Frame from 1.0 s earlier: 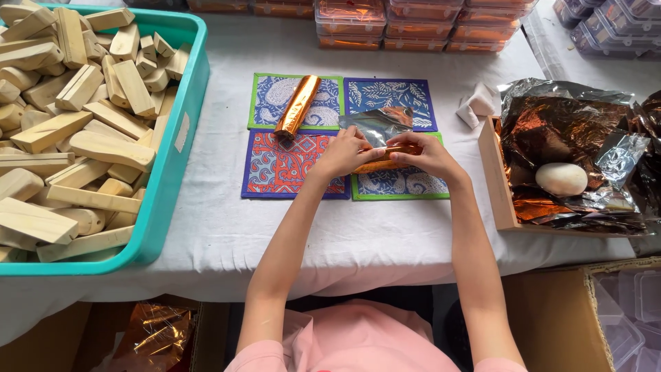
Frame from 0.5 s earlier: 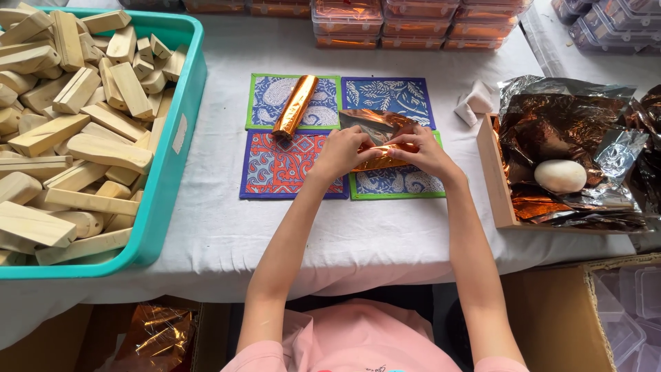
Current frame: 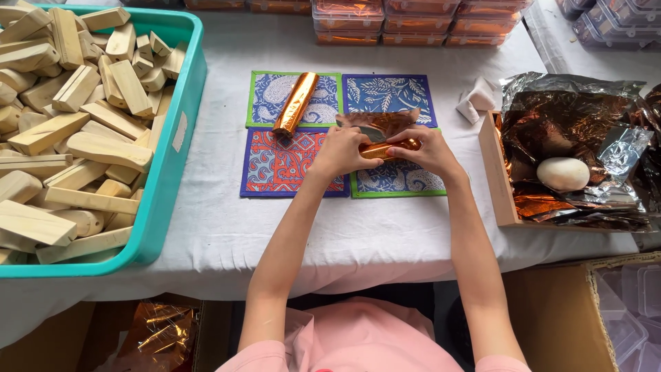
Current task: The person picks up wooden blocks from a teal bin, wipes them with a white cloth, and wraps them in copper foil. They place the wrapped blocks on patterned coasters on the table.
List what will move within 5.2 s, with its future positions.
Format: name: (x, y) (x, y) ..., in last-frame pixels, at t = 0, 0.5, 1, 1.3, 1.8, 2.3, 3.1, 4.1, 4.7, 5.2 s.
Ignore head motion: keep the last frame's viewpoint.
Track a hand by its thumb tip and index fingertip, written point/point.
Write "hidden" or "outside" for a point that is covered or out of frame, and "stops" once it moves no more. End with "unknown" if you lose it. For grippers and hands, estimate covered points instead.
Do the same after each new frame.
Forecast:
wooden block wrapped in copper foil: (382, 150) (382, 152) (383, 147) (384, 146) (384, 151) (388, 127) (403, 115) (403, 125) (384, 144) (383, 145)
left hand: (380, 165)/(367, 147) (376, 166)/(376, 140) (380, 156)/(370, 146) (379, 150)/(368, 138) (379, 148)/(367, 142) (387, 147)/(366, 134) (389, 126)/(397, 130) (400, 141)/(410, 137) (382, 135)/(378, 130) (379, 140)/(377, 126)
right hand: (392, 150)/(391, 141) (390, 165)/(388, 142) (388, 153)/(386, 133) (389, 148)/(395, 140) (390, 144)/(394, 142) (410, 119)/(412, 103) (418, 116)/(409, 114) (420, 120)/(417, 105) (388, 146)/(392, 128) (389, 140)/(390, 127)

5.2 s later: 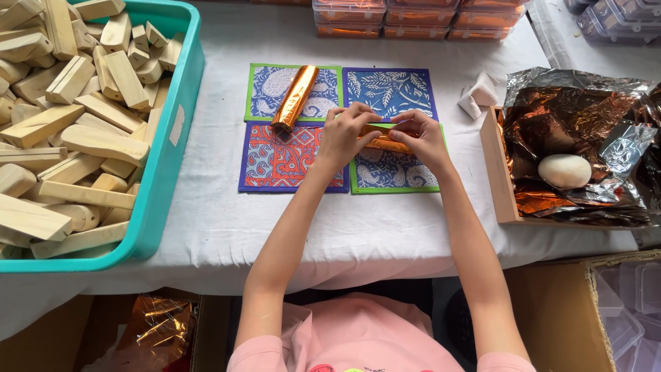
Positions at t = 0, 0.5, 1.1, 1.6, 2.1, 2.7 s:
wooden block wrapped in copper foil: (384, 139) (389, 142) (388, 136) (389, 136) (338, 99) (320, 102)
left hand: (381, 134)/(379, 120) (376, 152)/(384, 130) (377, 148)/(384, 122) (378, 154)/(382, 119) (338, 117)/(320, 86) (322, 122)/(308, 103)
right hand: (391, 135)/(392, 121) (398, 128)/(396, 115) (389, 155)/(393, 128) (395, 153)/(394, 123) (398, 129)/(413, 95) (380, 142)/(385, 111)

